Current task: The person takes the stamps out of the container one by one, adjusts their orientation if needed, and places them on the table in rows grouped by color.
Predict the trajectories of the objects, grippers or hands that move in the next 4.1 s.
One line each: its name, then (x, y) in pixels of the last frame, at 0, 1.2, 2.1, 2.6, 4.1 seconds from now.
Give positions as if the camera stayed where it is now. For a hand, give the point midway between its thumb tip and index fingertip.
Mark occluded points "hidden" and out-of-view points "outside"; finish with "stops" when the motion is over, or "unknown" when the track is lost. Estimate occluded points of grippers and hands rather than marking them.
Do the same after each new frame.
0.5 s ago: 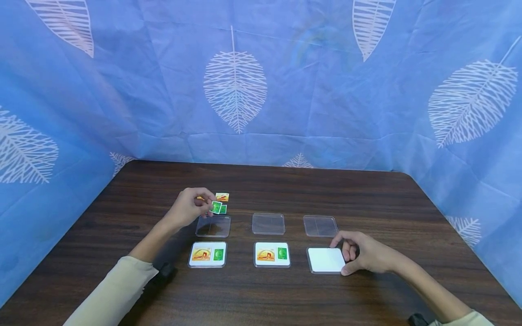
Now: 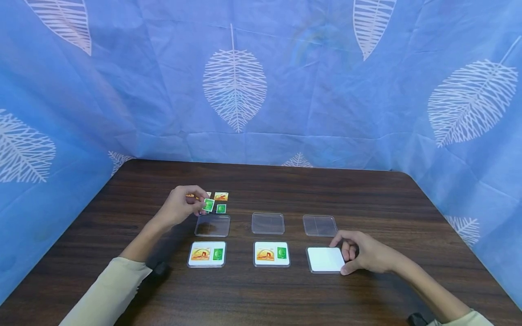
green stamp: (209, 206) (192, 206) (186, 206) (187, 207) (191, 209)
left hand: (211, 201) (196, 205) (191, 204) (192, 205) (198, 201)

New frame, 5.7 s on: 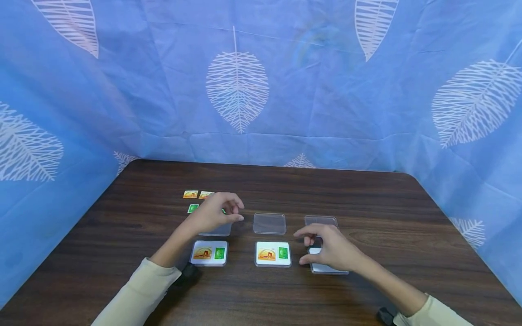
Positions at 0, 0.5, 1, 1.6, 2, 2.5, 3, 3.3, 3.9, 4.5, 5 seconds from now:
orange and yellow stamp: (267, 254) (267, 254) (267, 254) (267, 254) (267, 254) (267, 255) (268, 255) (268, 255) (267, 251) (264, 247) (259, 243)
left hand: (248, 214) (249, 216) (249, 217) (252, 218) (259, 228) (269, 248) (269, 254) (269, 255) (268, 251) (265, 246) (261, 243)
right hand: (303, 250) (289, 251) stops

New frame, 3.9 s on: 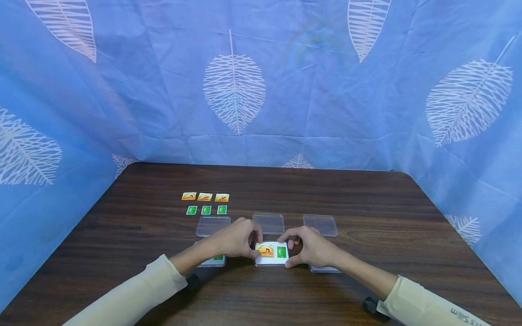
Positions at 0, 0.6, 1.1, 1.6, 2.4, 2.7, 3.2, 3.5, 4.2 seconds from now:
orange and yellow stamp: (265, 251) (262, 247) (258, 243) (249, 237) (236, 231) (228, 229) (218, 226) (211, 222) (194, 214)
left hand: (266, 251) (264, 246) (260, 243) (251, 238) (238, 233) (229, 230) (219, 227) (212, 224) (195, 216)

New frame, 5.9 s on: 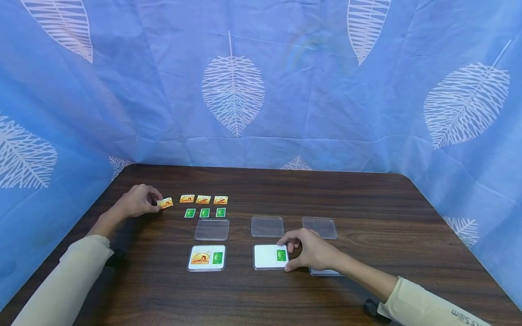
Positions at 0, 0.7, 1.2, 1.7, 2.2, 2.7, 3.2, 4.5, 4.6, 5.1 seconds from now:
left hand: (166, 205) (170, 202) (171, 201) (175, 198) (197, 200) (215, 210) (245, 227) (281, 254) stops

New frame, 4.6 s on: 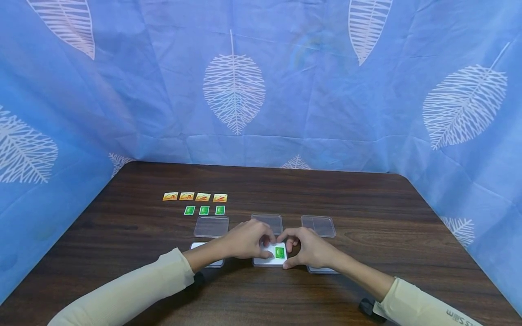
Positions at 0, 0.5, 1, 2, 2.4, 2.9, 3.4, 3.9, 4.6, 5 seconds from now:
green stamp: (280, 253) (279, 252) (280, 252) (278, 251) (275, 252) (272, 249) (270, 249) (268, 248) (264, 247) (262, 245)
left hand: (280, 252) (283, 253) (282, 253) (280, 252) (277, 251) (274, 250) (273, 249) (271, 249) (266, 247) (265, 246)

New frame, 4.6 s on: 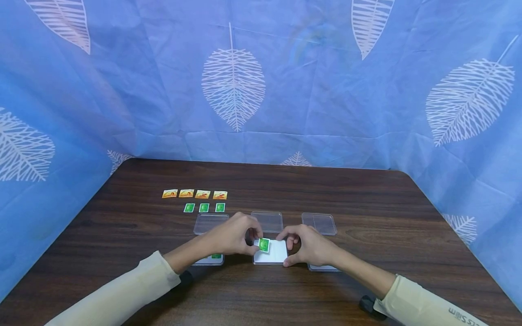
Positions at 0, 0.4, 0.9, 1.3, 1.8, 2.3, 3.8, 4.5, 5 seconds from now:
green stamp: (264, 245) (262, 244) (257, 241) (253, 241) (249, 238) (242, 234) (223, 226) (220, 221) (219, 220)
left hand: (267, 245) (266, 245) (260, 243) (255, 241) (251, 240) (244, 236) (224, 227) (221, 223) (221, 222)

